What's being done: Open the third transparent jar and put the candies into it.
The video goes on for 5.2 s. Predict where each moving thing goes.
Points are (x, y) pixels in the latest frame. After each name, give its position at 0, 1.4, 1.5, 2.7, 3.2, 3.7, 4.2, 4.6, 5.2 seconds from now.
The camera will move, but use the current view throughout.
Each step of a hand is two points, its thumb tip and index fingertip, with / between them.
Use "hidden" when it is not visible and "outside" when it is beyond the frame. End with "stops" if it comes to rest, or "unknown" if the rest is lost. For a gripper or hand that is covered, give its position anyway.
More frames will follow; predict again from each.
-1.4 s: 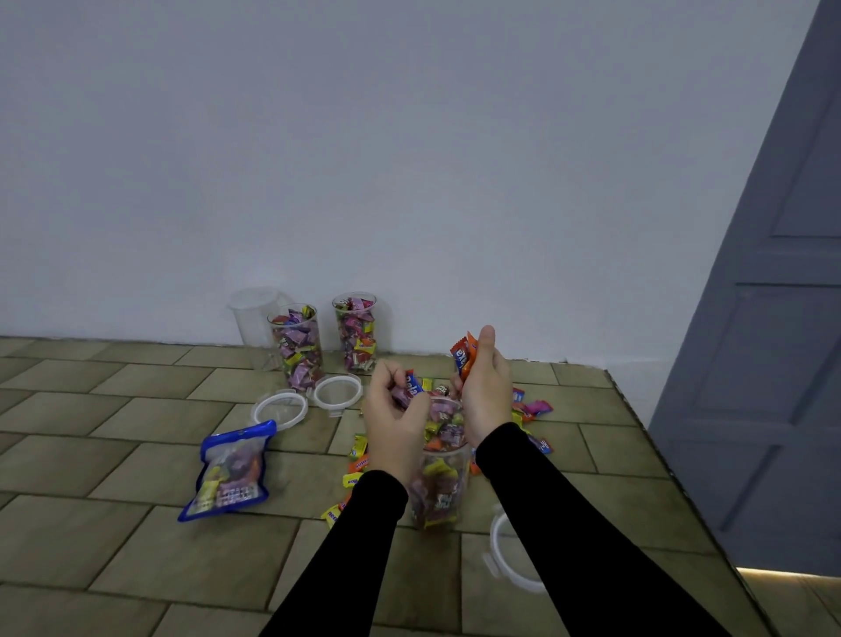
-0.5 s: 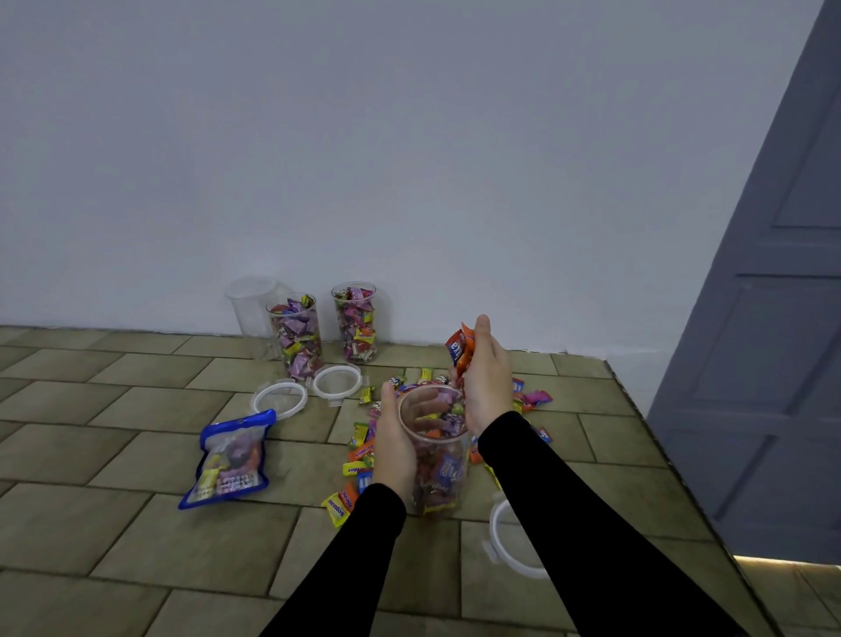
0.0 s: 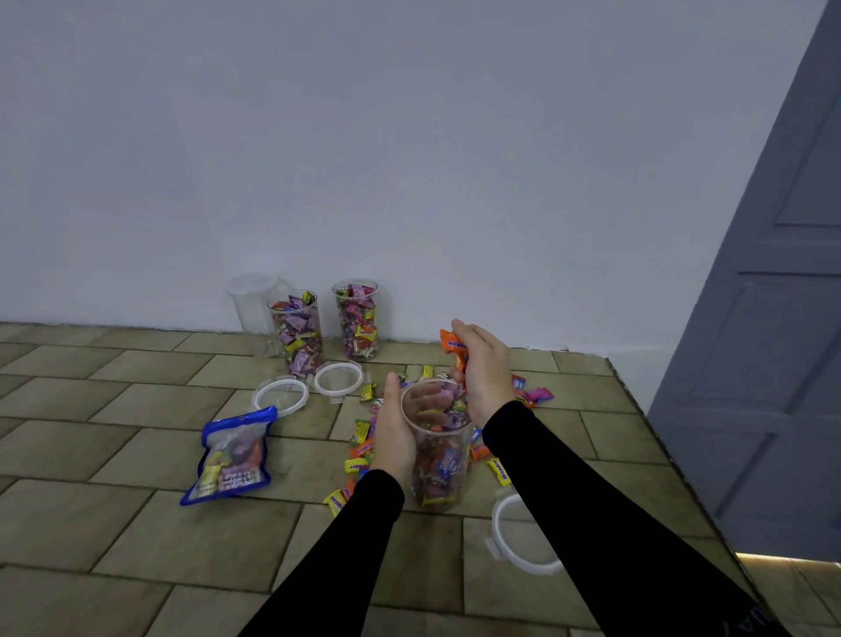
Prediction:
handful of candies with orange wrapper: (455, 348) (453, 375) (449, 382) hidden hidden hidden hidden hidden hidden
handful of purple and orange candies: hidden hidden hidden hidden hidden hidden (406, 380) (404, 374) (392, 335)
handful of pink and purple candies: hidden hidden hidden hidden hidden hidden (429, 384) (439, 363) (457, 324)
left hand: (396, 371)/(452, 392) (394, 368)/(447, 385) (395, 368)/(448, 387) (397, 370)/(447, 391) (409, 384)/(409, 387) (414, 387)/(403, 371) (398, 389)/(398, 376) (397, 378)/(399, 371) (394, 337)/(389, 325)
right hand: (456, 319)/(451, 342) (446, 310)/(437, 343) (445, 310)/(438, 343) (447, 349)/(445, 350) (439, 376)/(441, 376) (422, 398)/(419, 367) (422, 392)/(419, 371) (430, 366)/(431, 357) (438, 321)/(440, 321)

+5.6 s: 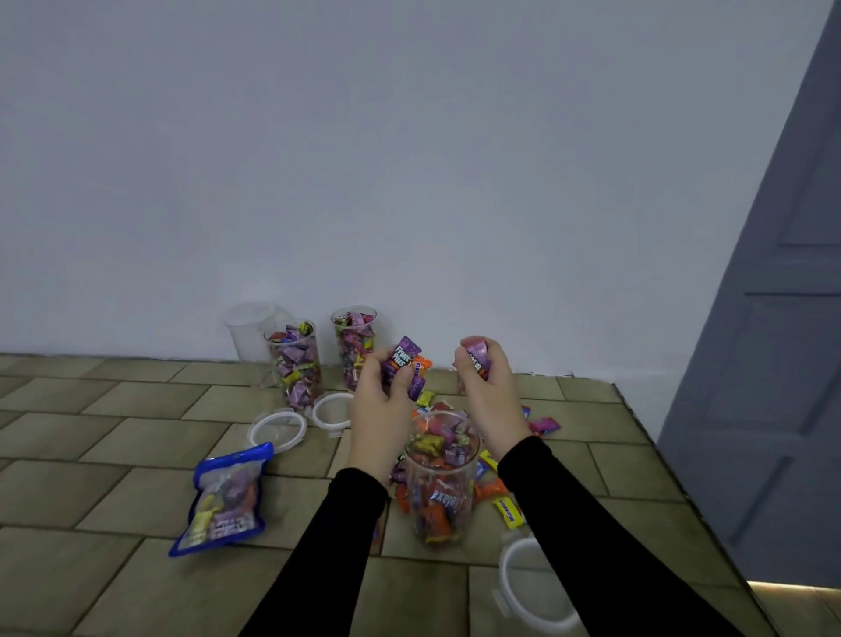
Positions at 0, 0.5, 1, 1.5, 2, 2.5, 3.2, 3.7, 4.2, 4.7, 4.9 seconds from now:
handful of purple and orange candies: (406, 364) (418, 384) (415, 381) (417, 381) (416, 381) hidden hidden hidden hidden hidden hidden
handful of pink and purple candies: (477, 356) (472, 368) (477, 366) (472, 368) (474, 367) (474, 367) (448, 386) hidden hidden hidden hidden
left hand: (406, 363)/(402, 346) (417, 384)/(416, 363) (418, 386)/(423, 368) (423, 388)/(423, 370) (421, 383)/(425, 376) (416, 398)/(430, 399) (393, 386)/(446, 411) (401, 393)/(452, 415) (418, 411)/(421, 419) (439, 431)/(421, 413) (436, 430)/(426, 424)
right hand: (457, 347)/(455, 344) (453, 354)/(454, 357) (457, 352)/(457, 356) (451, 352)/(452, 362) (456, 349)/(457, 360) (458, 352)/(458, 367) (435, 387)/(440, 402) (428, 403)/(434, 400) (465, 395)/(464, 404) (444, 435)/(442, 411) (437, 428)/(436, 411)

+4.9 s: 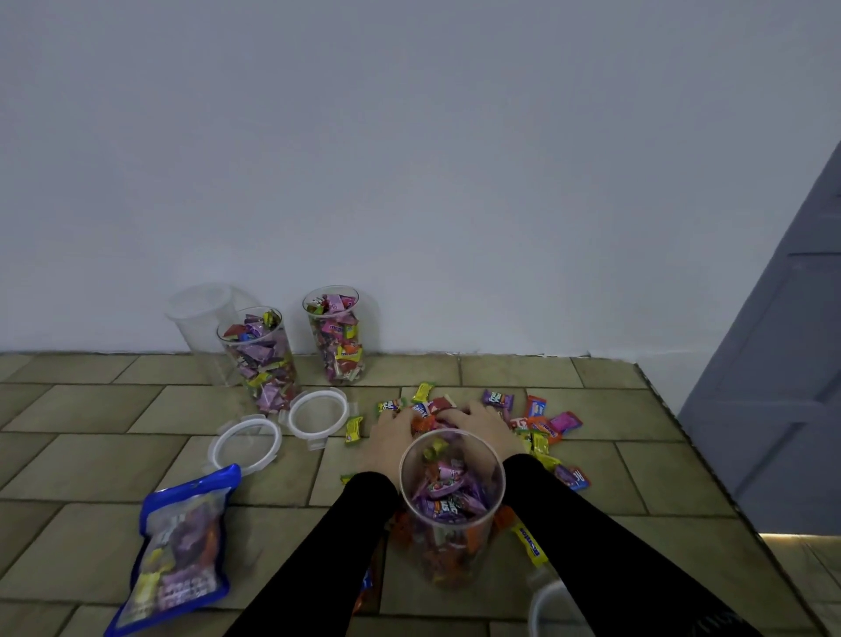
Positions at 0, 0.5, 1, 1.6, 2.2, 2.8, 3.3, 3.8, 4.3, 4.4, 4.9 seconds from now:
handful of yellow and orange candies: hidden (411, 420) (406, 398) (398, 412) (416, 440) (416, 447) hidden hidden hidden hidden hidden
handful of pink, purple and yellow candies: hidden (450, 408) (467, 369) (477, 362) (490, 368) (487, 375) (487, 378) (466, 424) (467, 449) (463, 462) (455, 474)
left hand: (438, 437)/(424, 425) (419, 434)/(415, 431) (405, 395)/(418, 394) (410, 403)/(418, 396) (424, 433)/(436, 438) (441, 461)/(458, 414) (382, 423)/(462, 441) (383, 419)/(462, 440) (390, 419)/(463, 441) (392, 420)/(465, 445) (390, 419)/(442, 437)
right hand: (438, 433)/(436, 410) (451, 413)/(450, 397) (479, 372)/(469, 360) (486, 352)/(487, 335) (501, 361)/(509, 342) (498, 366)/(496, 356) (495, 368)/(488, 362) (486, 434)/(481, 413) (462, 434)/(458, 421) (454, 421)/(447, 414) (492, 394)/(474, 392)

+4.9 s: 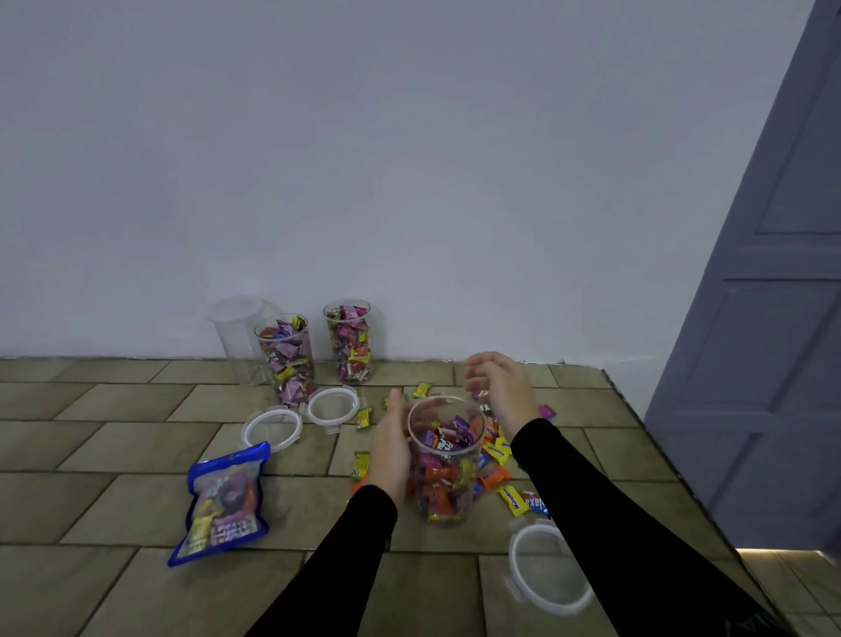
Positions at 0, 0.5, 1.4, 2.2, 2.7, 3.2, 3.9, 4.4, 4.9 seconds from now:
handful of orange and green candies: hidden hidden (412, 408) (390, 352) (402, 367) (421, 375) (450, 426) (450, 426) hidden
handful of blue, purple and red candies: hidden hidden (460, 399) (480, 340) (494, 343) (500, 353) (491, 357) (470, 354) (463, 359)
left hand: (400, 391)/(440, 408) (424, 453)/(418, 417) (430, 414)/(420, 408) (398, 342)/(392, 335) (410, 354)/(403, 346) (434, 367)/(424, 355) (431, 379)/(448, 381) (401, 383)/(459, 407) (407, 386)/(463, 409)
right hand: (479, 372)/(465, 369) (453, 440)/(457, 406) (446, 411)/(444, 395) (481, 317)/(479, 303) (507, 320)/(509, 307) (515, 331)/(514, 322) (510, 328)/(508, 319) (470, 327)/(466, 315) (449, 353)/(455, 340)

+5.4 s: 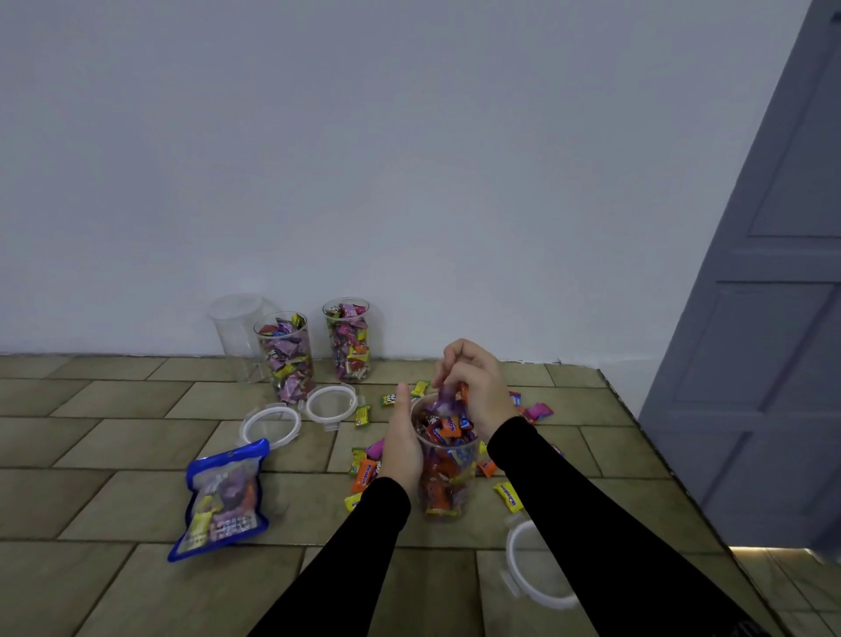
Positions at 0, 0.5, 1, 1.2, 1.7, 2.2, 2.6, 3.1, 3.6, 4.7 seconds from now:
handful of blue, purple and red candies: (449, 398) (441, 430) hidden hidden hidden hidden hidden hidden hidden hidden
handful of orange and red candies: hidden hidden hidden hidden hidden hidden hidden (437, 407) (432, 393) (420, 386)
handful of candies with yellow wrapper: hidden hidden hidden hidden hidden hidden hidden (453, 410) (458, 382) (464, 358)
left hand: (408, 386)/(459, 403) (408, 386)/(456, 400) (407, 386)/(451, 407) (406, 385)/(456, 407) (430, 428)/(426, 419) (434, 419)/(417, 386) (439, 398)/(437, 388) (434, 408)/(430, 401) (435, 396)/(429, 392) (430, 384)/(423, 381)
right hand: (447, 381)/(446, 370) (431, 423)/(419, 412) (442, 433)/(429, 430) (436, 416)/(429, 405) (473, 417)/(472, 412) (457, 424)/(464, 389) (456, 407)/(453, 396) (460, 411)/(449, 399) (469, 380)/(459, 372) (468, 349)/(460, 335)

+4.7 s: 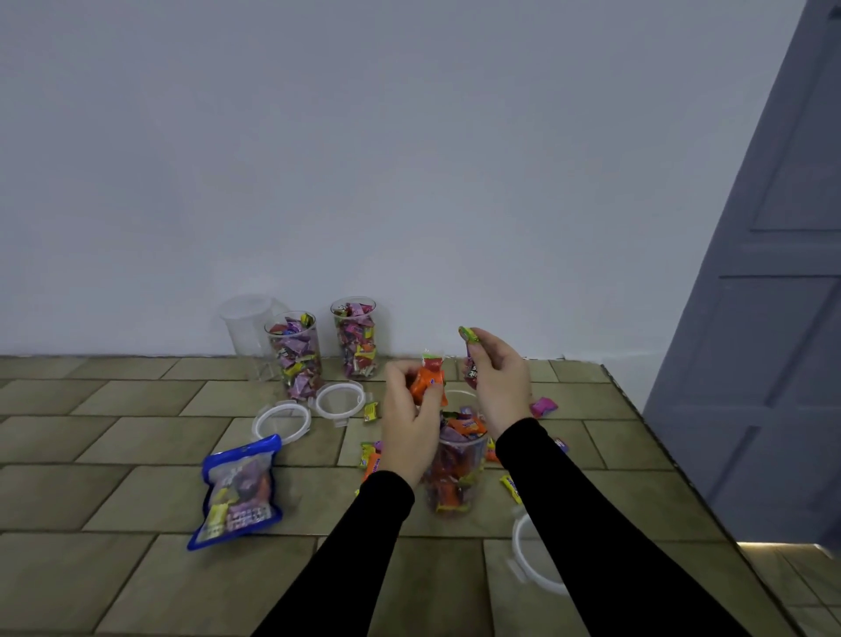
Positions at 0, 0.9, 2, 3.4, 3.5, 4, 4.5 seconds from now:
handful of orange and red candies: (427, 380) (452, 430) hidden hidden hidden hidden hidden
handful of candies with yellow wrapper: (469, 353) (465, 356) (443, 410) (442, 411) (442, 411) (442, 411) hidden
small bunch of orange and purple candies: hidden hidden hidden (409, 437) (408, 437) (401, 374) (446, 392)
small bunch of candies with orange wrapper: hidden hidden hidden (501, 407) (502, 404) (464, 356) (463, 361)
left hand: (437, 378)/(429, 375) (482, 457)/(446, 387) (479, 453)/(452, 400) (412, 447)/(405, 455) (406, 444)/(407, 454) (397, 378)/(396, 384) (448, 397)/(441, 398)
right hand: (472, 345)/(465, 331) (462, 341)/(457, 330) (458, 408)/(430, 397) (494, 443)/(488, 451) (494, 427)/(485, 439) (466, 345)/(461, 339) (467, 354)/(459, 349)

